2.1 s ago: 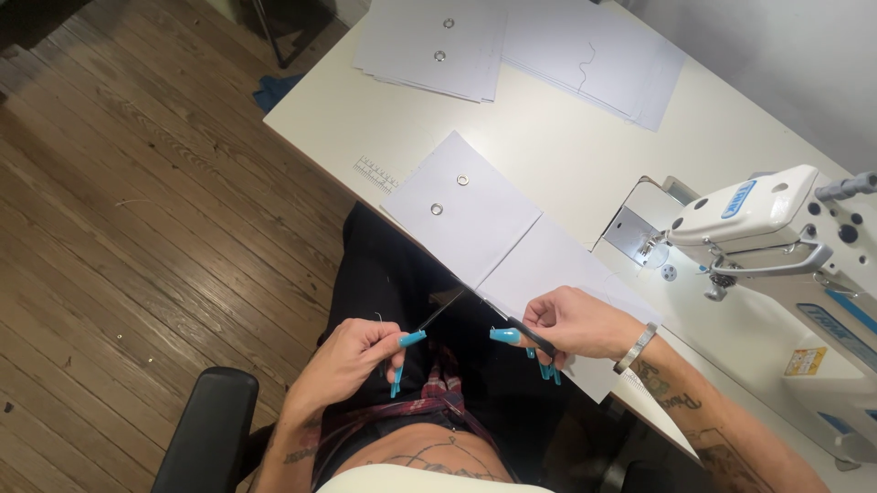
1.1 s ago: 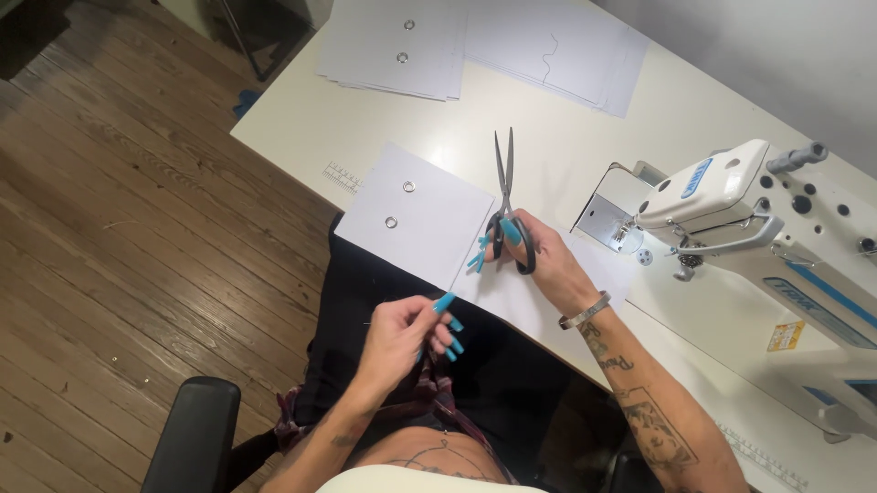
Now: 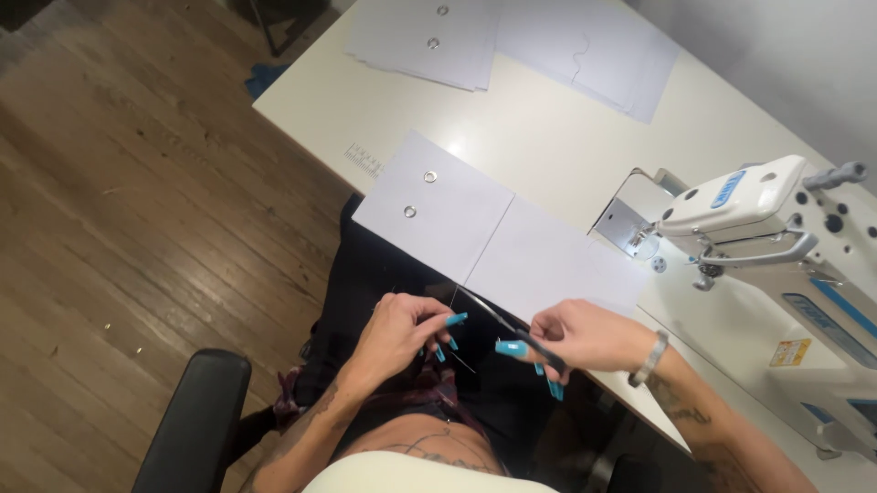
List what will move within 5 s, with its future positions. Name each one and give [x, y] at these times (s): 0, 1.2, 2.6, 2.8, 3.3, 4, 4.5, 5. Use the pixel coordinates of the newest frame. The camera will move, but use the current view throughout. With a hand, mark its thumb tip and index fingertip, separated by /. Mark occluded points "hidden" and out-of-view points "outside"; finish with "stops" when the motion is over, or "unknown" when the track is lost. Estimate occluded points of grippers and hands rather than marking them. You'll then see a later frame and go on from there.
black-handled scissors: [514, 329] [525, 321] [509, 311] [503, 309] [737, 474] [740, 429] [720, 397] [720, 397]
white fabric piece with two eyelets: [489, 241] [507, 225] [489, 243] [492, 244] [492, 244] [497, 248] [495, 235] [459, 187]
left hand: [455, 318]/[459, 323] [462, 297]/[465, 302] [444, 323]/[451, 327] [437, 328]/[444, 334] [412, 231]/[418, 217] [538, 198]/[527, 136] [543, 177]/[548, 121] [435, 236]/[457, 202]
right hand: [517, 355]/[547, 363] [527, 354]/[555, 359] [503, 336]/[536, 331] [512, 346]/[540, 334] outside [751, 463]/[770, 463] [572, 376]/[601, 321] [527, 342]/[545, 282]

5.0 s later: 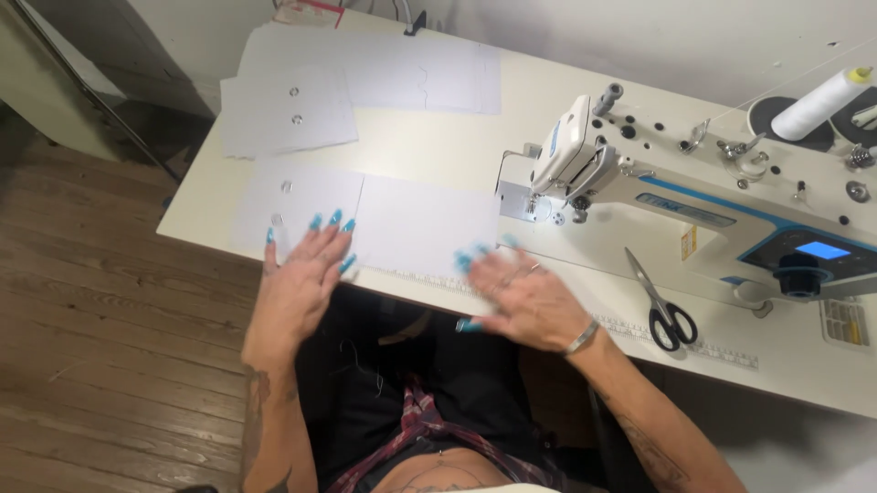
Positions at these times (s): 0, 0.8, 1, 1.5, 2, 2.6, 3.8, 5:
white fabric piece with two eyelets: [360, 222] [457, 238] [459, 228] [481, 179] [481, 190] [481, 177] [486, 184] [485, 186]
left hand: [345, 268]/[355, 234] [456, 270]/[473, 227] [468, 230]/[476, 185] [485, 174]/[513, 140] [497, 213]/[512, 176] [503, 202]/[516, 162] [496, 220]/[509, 186] [508, 234]/[520, 201]
right hand: [460, 323]/[454, 267] [482, 323]/[490, 284] [483, 329]/[492, 290] [506, 299]/[510, 257] [493, 306]/[505, 265] [498, 289]/[515, 248] [486, 300]/[505, 260] [512, 326]/[511, 284]

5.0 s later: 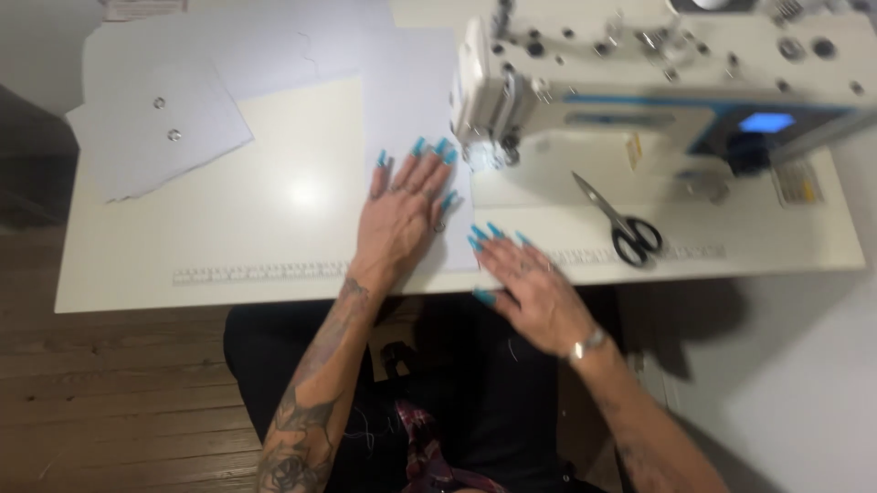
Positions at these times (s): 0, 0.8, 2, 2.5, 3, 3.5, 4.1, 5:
white fabric piece with two eyelets: [415, 151] [415, 181] [414, 173] [416, 167] [426, 156] [416, 159] [416, 156] [414, 129]
left hand: [451, 199]/[454, 158] [457, 246]/[453, 201] [445, 226]/[451, 187] [448, 222]/[452, 182] [462, 217]/[463, 175] [453, 218]/[453, 173] [448, 212]/[449, 173] [450, 187]/[449, 150]
right hand: [482, 294]/[470, 250] [513, 285]/[501, 250] [440, 337]/[460, 279] [441, 334]/[462, 274] [509, 290]/[524, 244] [652, 231]/[663, 208] [535, 303]/[545, 262] [477, 340]/[478, 286]

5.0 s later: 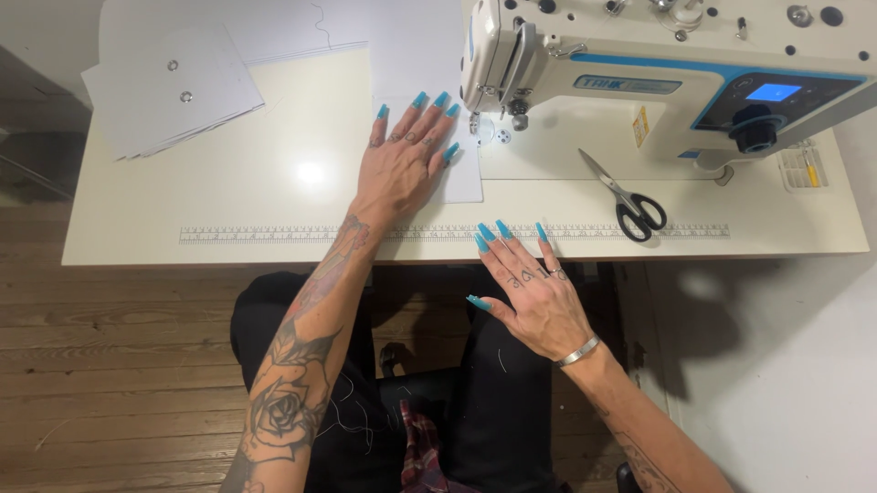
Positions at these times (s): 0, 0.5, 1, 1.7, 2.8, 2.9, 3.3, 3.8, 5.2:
white fabric piece with two eyelets: [419, 89] [419, 67] [418, 42] [419, 25] [412, 16] [404, 20] [376, 47] [357, 24] [323, 154]
left hand: [453, 148]/[454, 113] [450, 131]/[454, 96] [448, 114]/[453, 78] [444, 90]/[451, 58] [448, 78]/[450, 39] [443, 77]/[439, 36] [423, 98]/[411, 62] [398, 56]/[369, 33] [295, 166]/[264, 173]
right hand: [476, 302]/[478, 249] [477, 302]/[479, 249] [476, 301]/[478, 247] [475, 299]/[480, 244] [669, 203]/[682, 174] [688, 212]/[696, 172] [705, 213]/[706, 171] [696, 206]/[706, 162] [643, 237]/[655, 201]

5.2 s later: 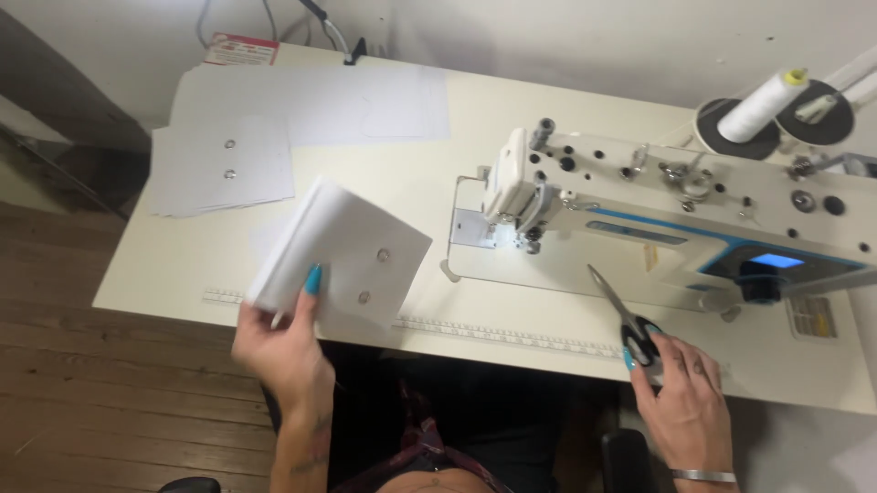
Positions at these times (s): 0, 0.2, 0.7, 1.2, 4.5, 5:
black-handled scissors: [628, 318] [627, 313] [625, 326] [530, 351] [408, 274] [408, 274]
white fabric piece with two eyelets: [343, 263] [250, 312] [245, 330] [255, 337] hidden hidden
left hand: [314, 275]/[286, 273] [226, 343]/[168, 348] [233, 353]/[200, 353] [252, 364]/[238, 352] unknown
right hand: [639, 370]/[653, 336] [634, 362]/[651, 330] [645, 361]/[660, 334] [544, 375]/[553, 344] [393, 255]/[389, 230] [360, 94]/[436, 81]

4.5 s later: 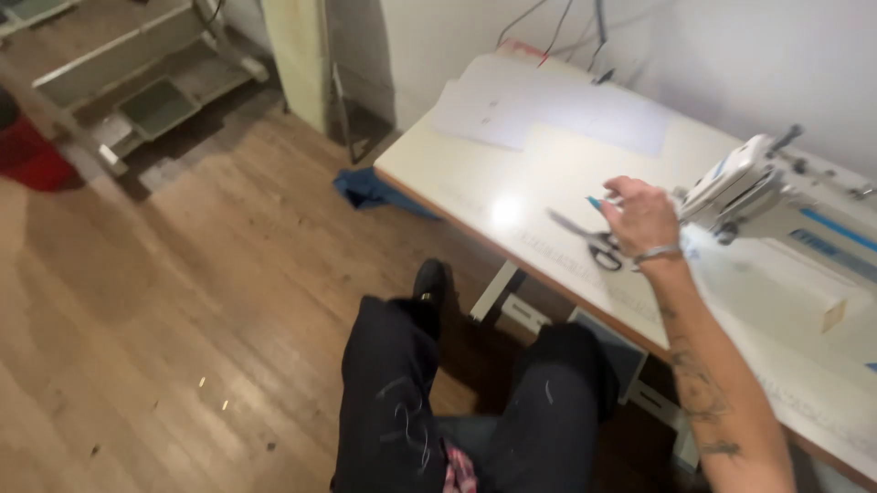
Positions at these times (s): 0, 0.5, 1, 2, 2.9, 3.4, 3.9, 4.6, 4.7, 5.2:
black-handled scissors: [592, 238] [592, 238] [592, 238] [592, 238] [802, 360] outside outside outside outside hidden
plain white rectangular fabric sheet: [575, 107] [575, 107] [566, 96] [571, 48] hidden hidden hidden [534, 107] [521, 153] [528, 184]
right hand: [599, 204]/[604, 186] [607, 101]/[669, 112] [628, 116]/[647, 125] [526, 83]/[519, 89] [828, 392]/[827, 370] [709, 323]/[727, 297] [576, 147]/[610, 133] [624, 171]/[629, 165] [615, 194]/[628, 184] [570, 238]/[589, 191]

